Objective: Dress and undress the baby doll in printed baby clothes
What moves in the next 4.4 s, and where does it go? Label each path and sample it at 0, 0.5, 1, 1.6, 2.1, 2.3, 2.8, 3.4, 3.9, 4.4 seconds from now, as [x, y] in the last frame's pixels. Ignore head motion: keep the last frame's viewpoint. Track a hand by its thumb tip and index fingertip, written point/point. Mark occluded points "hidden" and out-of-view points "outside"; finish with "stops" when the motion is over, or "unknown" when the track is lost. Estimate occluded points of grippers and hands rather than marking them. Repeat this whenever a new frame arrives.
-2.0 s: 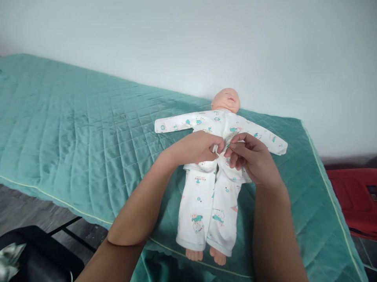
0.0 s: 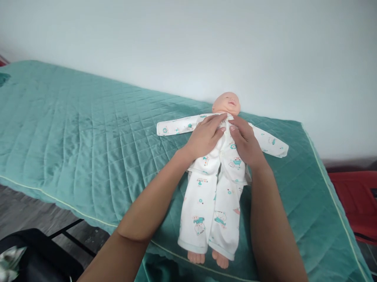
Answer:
left hand: [224, 128]/[229, 117] [224, 128]/[233, 120] [218, 128]/[229, 126] [217, 129]/[225, 124] stops

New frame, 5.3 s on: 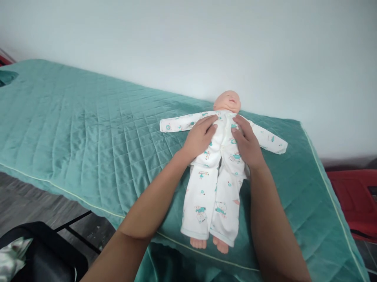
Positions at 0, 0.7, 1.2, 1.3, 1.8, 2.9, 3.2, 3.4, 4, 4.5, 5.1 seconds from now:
baby doll: [221, 153] [221, 153] [222, 136] [221, 139] [219, 148] [219, 148] [219, 148] [219, 148] [220, 142] [218, 145] [218, 145]
white baby shirt with teal print: [223, 139] [224, 138] [225, 122] [224, 125] [223, 133] [216, 131] [219, 131] [219, 130] [225, 128] [226, 130] [228, 129]
white baby pants with teal print: [213, 201] [213, 201] [221, 176] [222, 191] [222, 191] [222, 191] [222, 191] [222, 191] [221, 185] [224, 192] [224, 192]
left hand: [216, 126]/[221, 119] [196, 170]/[196, 160] [199, 146]/[198, 144] [194, 148]/[193, 149] [184, 159]/[186, 158] [162, 122]/[166, 114] [163, 131]/[164, 119] [179, 151]/[179, 139] [199, 152]/[196, 151] [190, 153]/[189, 154] [212, 154]/[213, 153]
right hand: [233, 130]/[232, 119] [242, 178]/[245, 163] [240, 153]/[237, 149] [248, 158]/[244, 153] [242, 174]/[236, 170] [282, 148]/[281, 139] [267, 145]/[264, 139] [242, 157]/[240, 155] [233, 161]/[234, 158] [251, 163]/[245, 159] [230, 156]/[228, 153]

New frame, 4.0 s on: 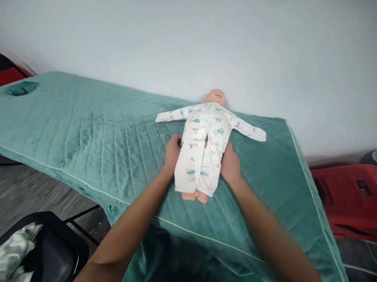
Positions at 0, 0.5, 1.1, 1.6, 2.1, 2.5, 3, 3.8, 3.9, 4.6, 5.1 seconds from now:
white baby pants with teal print: [199, 165] [200, 171] [200, 171] [200, 171] [200, 171] [200, 171] [200, 171] [201, 171] [201, 173] [201, 174] [202, 186]
left hand: [187, 144]/[184, 144] [180, 145]/[177, 146] [194, 143]/[196, 143] [198, 153]/[201, 149] [199, 153]/[202, 149] [192, 147]/[193, 146] [206, 148]/[211, 144] [198, 180]/[204, 179] [198, 191]/[206, 187] [203, 193]/[207, 192] [198, 200]/[203, 203]
right hand: [218, 153]/[220, 150] [232, 153]/[227, 149] [213, 146]/[211, 144] [215, 143]/[212, 143] [210, 150]/[204, 147] [223, 151]/[220, 146] [225, 156]/[225, 149] [222, 174]/[223, 175] [218, 188]/[219, 187] [217, 198]/[215, 197] [221, 212]/[216, 211]

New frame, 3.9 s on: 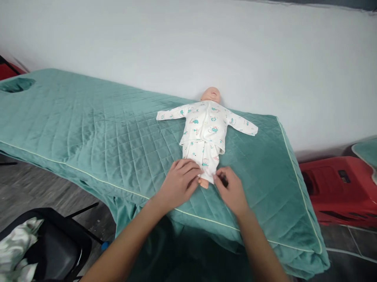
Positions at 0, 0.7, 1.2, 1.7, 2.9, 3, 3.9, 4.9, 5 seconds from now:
left hand: [197, 178]/[205, 175] [202, 180]/[205, 179] [198, 184]/[203, 186] [178, 184]/[181, 175] [187, 190]/[187, 180] [193, 191]/[194, 179] [193, 187]/[194, 180] [186, 191]/[195, 187] [186, 192]/[196, 187]
right hand: [216, 176]/[216, 175] [214, 185]/[213, 184] [218, 195]/[214, 194] [202, 192]/[196, 180] [202, 194]/[205, 186] [204, 192]/[212, 181] [210, 192]/[211, 193] [213, 196]/[211, 185] [215, 197]/[213, 184]

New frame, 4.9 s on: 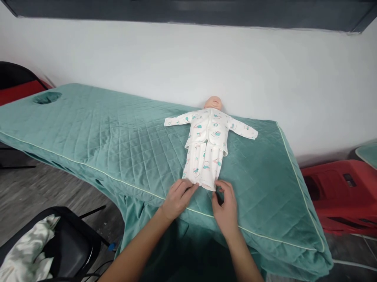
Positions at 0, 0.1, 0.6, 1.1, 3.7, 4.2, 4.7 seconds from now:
cream printed baby clothes bundle: [28, 251] [28, 251] [28, 251] hidden hidden [216, 174] [280, 155]
left hand: [192, 189]/[199, 184] [192, 189]/[200, 184] [184, 148]/[187, 143] [168, 128]/[167, 117] unknown
right hand: [216, 193]/[214, 183] [218, 194]/[216, 182] [227, 153]/[222, 146] [251, 136]/[253, 132] [235, 168]/[236, 151] [207, 180]/[204, 156] [279, 162]/[272, 158]

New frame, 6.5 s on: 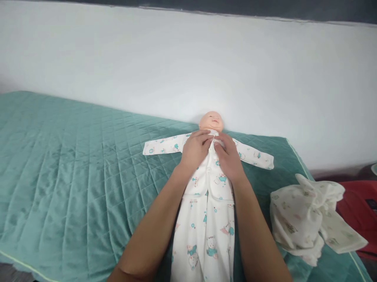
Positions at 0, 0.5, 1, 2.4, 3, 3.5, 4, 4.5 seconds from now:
left hand: [210, 139]/[215, 138] [209, 139]/[215, 141] [209, 141]/[215, 143] [209, 150]/[215, 151] [213, 152]/[215, 152] [208, 170]/[211, 167] [207, 169]/[208, 169] [210, 168]/[206, 169]
right hand: [217, 143]/[213, 138] [216, 143]/[211, 135] [215, 143]/[213, 138] [214, 144]/[210, 148] [216, 145]/[215, 155] [227, 141]/[218, 143] [206, 157]/[210, 169] [205, 160]/[209, 172]

